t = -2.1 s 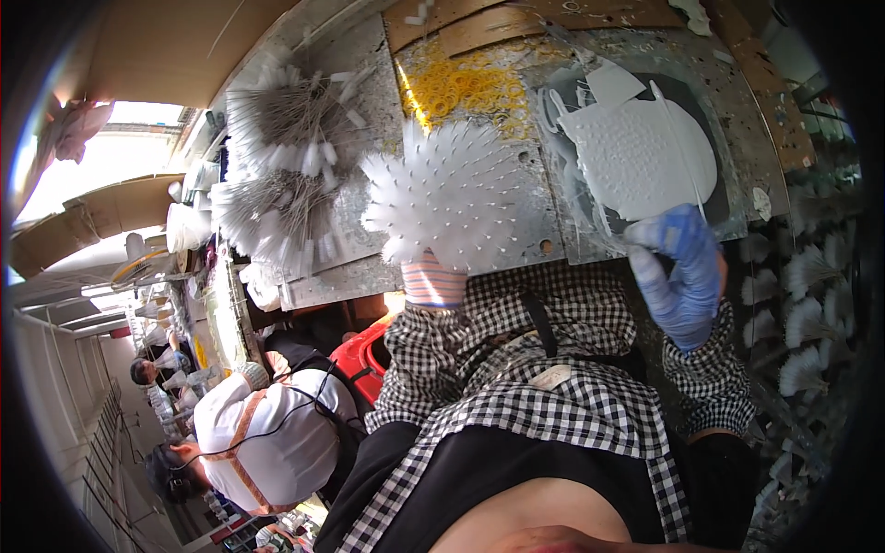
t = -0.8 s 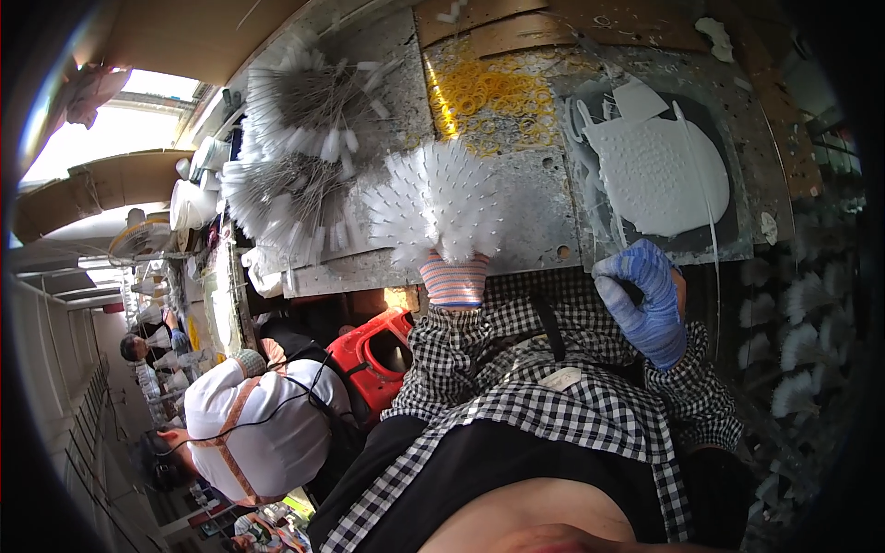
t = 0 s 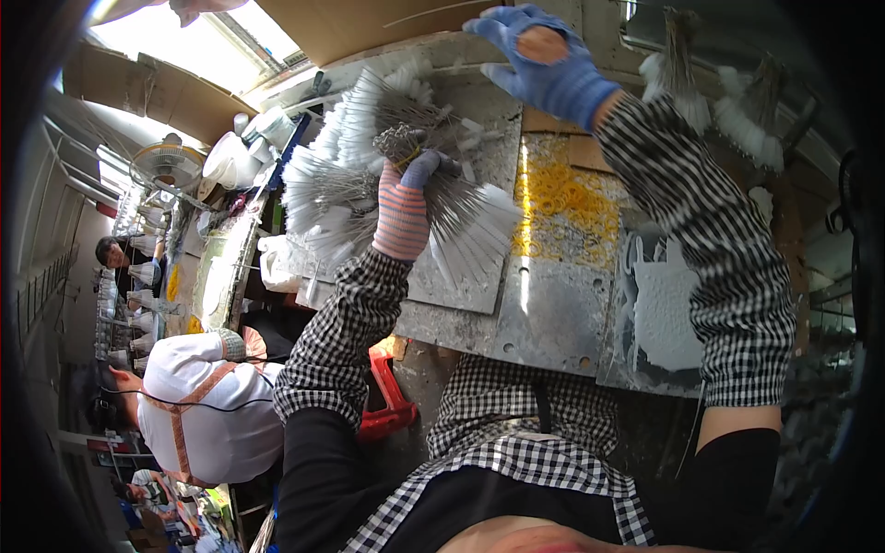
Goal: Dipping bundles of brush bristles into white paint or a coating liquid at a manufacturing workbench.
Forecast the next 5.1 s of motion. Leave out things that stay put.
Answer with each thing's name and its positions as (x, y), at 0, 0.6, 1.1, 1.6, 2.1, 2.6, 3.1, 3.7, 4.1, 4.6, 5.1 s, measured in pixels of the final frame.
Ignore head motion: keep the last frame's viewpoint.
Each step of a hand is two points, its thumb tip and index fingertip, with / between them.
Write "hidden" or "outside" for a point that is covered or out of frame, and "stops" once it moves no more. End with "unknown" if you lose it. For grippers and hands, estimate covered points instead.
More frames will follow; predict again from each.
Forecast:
bundle of white wire-handled brushes: (449, 200) (408, 156) (406, 161) (410, 148) (508, 93) (612, 58) (617, 64) stops
bundle of white wire-handled brushes: hidden hidden hidden hidden hidden hidden hidden (355, 256) (371, 265) (369, 282) (379, 289)
left hand: (424, 148)/(424, 140) (384, 93)/(386, 97) (391, 88)/(391, 88) (413, 83)/(409, 85) (515, 25)/(506, 9) (625, 12)/outside (421, 275)/(408, 235) (392, 267)/(386, 242) (396, 257)/(394, 243) (399, 283)/(401, 233) (408, 278)/(399, 242)
right hand: (490, 54)/(483, 30) (431, 57)/(432, 48) (425, 55)/(424, 44) (424, 54)/(418, 44) (510, 23)/(492, 1) (639, 315)/(635, 286) (503, 255)/(492, 231) (406, 207)/(397, 201) (361, 213)/(369, 199) (384, 205)/(379, 206) (381, 209)/(380, 207)

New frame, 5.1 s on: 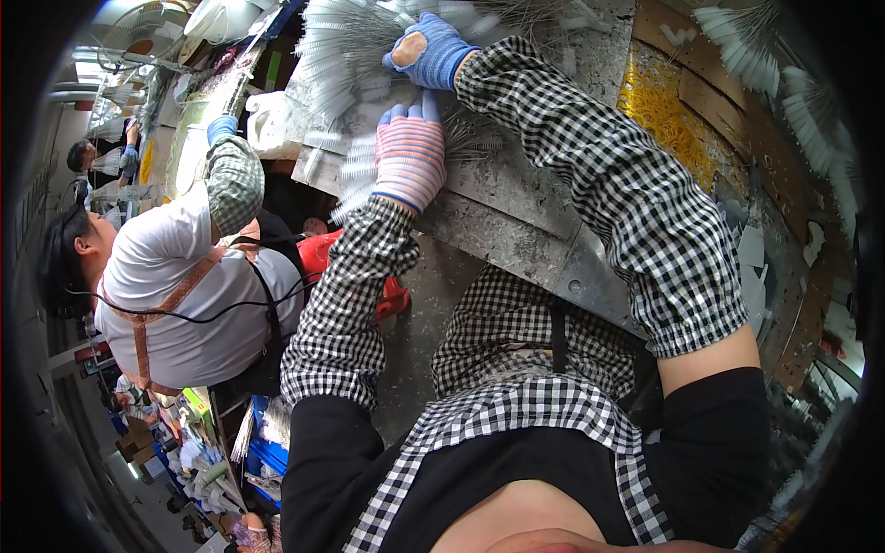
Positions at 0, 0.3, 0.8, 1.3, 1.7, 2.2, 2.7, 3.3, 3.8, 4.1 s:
bundle of white wire-handled brushes: (401, 155) (423, 188) (420, 157) (481, 126) (564, 242) (565, 351) (628, 281) (653, 258) (661, 276) (663, 285)
left hand: (440, 147)/(437, 103) (448, 190)/(456, 159) (447, 158)/(462, 122) (503, 136)/(510, 95) (602, 203)/(606, 154) (597, 335)/(609, 304) (663, 240)/(667, 204) (697, 282)/(713, 247) (698, 307)/(712, 249) (716, 212)/(753, 204)
right hand: (417, 61)/(415, 58) (430, 49)/(433, 49) (538, 155)/(561, 151) (677, 218)/(682, 217) (639, 273)/(628, 270) (628, 297)/(627, 278) (669, 341)/(676, 331) (632, 298)/(633, 240) (621, 310)/(669, 193) (618, 295)/(632, 207)

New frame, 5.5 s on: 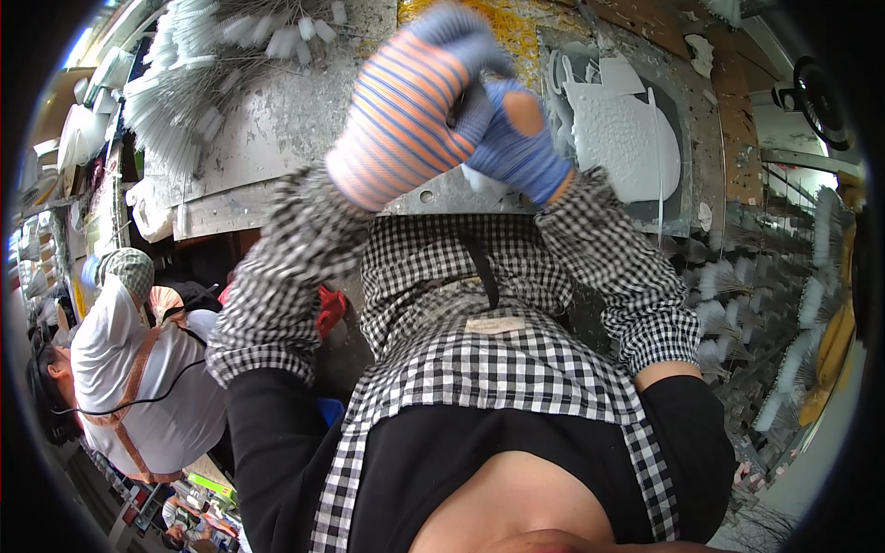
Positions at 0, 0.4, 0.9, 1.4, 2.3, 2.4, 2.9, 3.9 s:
bundle of white wire-handled brushes: (473, 131) (475, 123) (465, 135) (472, 145) (478, 181) (466, 173) (571, 154) (597, 125)
left hand: (472, 97)/(493, 84) (528, 36)/(557, 33) (503, 61)/(525, 48) (467, 114)/(502, 109) (493, 144)/(535, 131) (477, 141)/(514, 124) (620, 127)/(649, 123) (674, 109)/(685, 107)
right hand: (434, 143)/(451, 127) (441, 113)/(440, 81) (442, 135)/(438, 116) (445, 149)/(455, 126) (433, 169)/(436, 145) (430, 163)/(436, 141) (531, 142)/(540, 118) (589, 101)/(597, 77)

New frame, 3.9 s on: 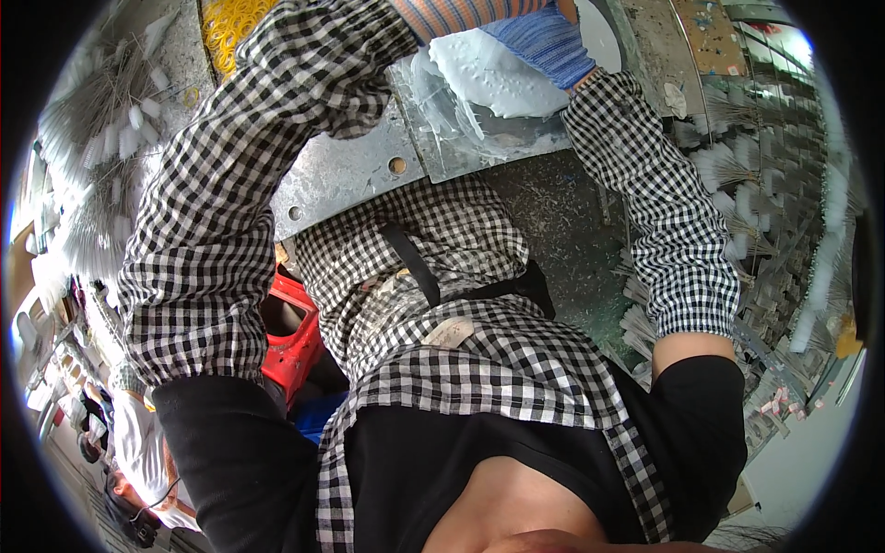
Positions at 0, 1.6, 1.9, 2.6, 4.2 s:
bundle of white wire-handled brushes: (477, 30) (482, 34) (485, 26) (366, 47) (242, 114)
left hand: outside outside outside (449, 64)/(459, 17) (345, 88)/(340, 45)
right hand: (471, 3)/outside (594, 116)/(603, 69) (474, 21)/outside (372, 81)/(355, 14) (254, 24)/outside

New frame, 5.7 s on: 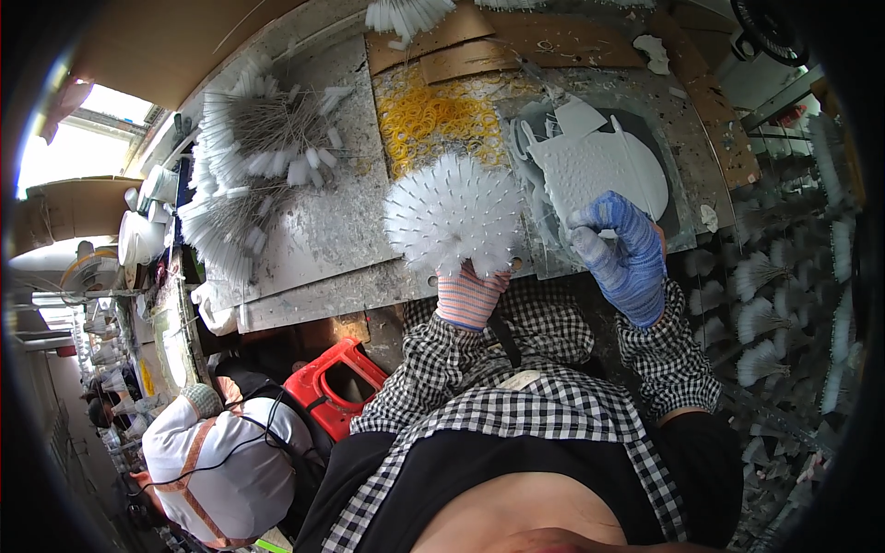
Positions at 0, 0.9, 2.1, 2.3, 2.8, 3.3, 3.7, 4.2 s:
bundle of white wire-handled brushes: (454, 217) (468, 220) (549, 158) (560, 148) (573, 160) (572, 165) hidden hidden
left hand: (453, 239)/(480, 222) (410, 190)/(451, 174) (586, 83)/(583, 75) (597, 75)/(593, 62) (605, 141)/(625, 109) (605, 144)/(625, 123) (619, 129)/(623, 92) (596, 147)/(620, 127)
right hand: (575, 234)/(578, 218) (586, 205)/(585, 191) (565, 161)/(577, 140) (574, 147)/(580, 131) (576, 158)/(577, 145) (580, 167)/(584, 158) (582, 155)/(582, 137) (576, 159)/(572, 139)

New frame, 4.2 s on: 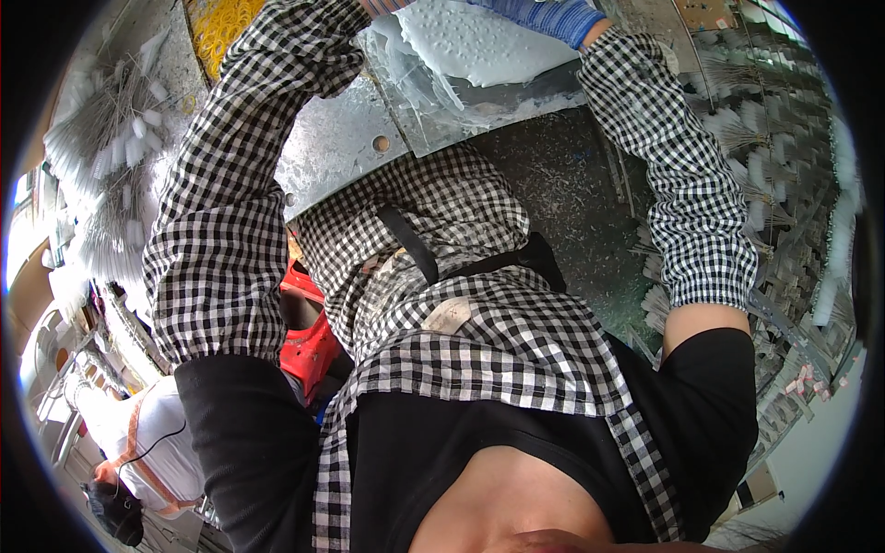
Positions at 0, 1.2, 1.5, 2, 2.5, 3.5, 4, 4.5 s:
bundle of white wire-handled brushes: hidden hidden hidden hidden (449, 6) (316, 5) (315, 96) (302, 97)
right hand: outside outside outside outside outside (615, 42)/(624, 25) (470, 120)/(480, 107) (458, 138)/(463, 122)

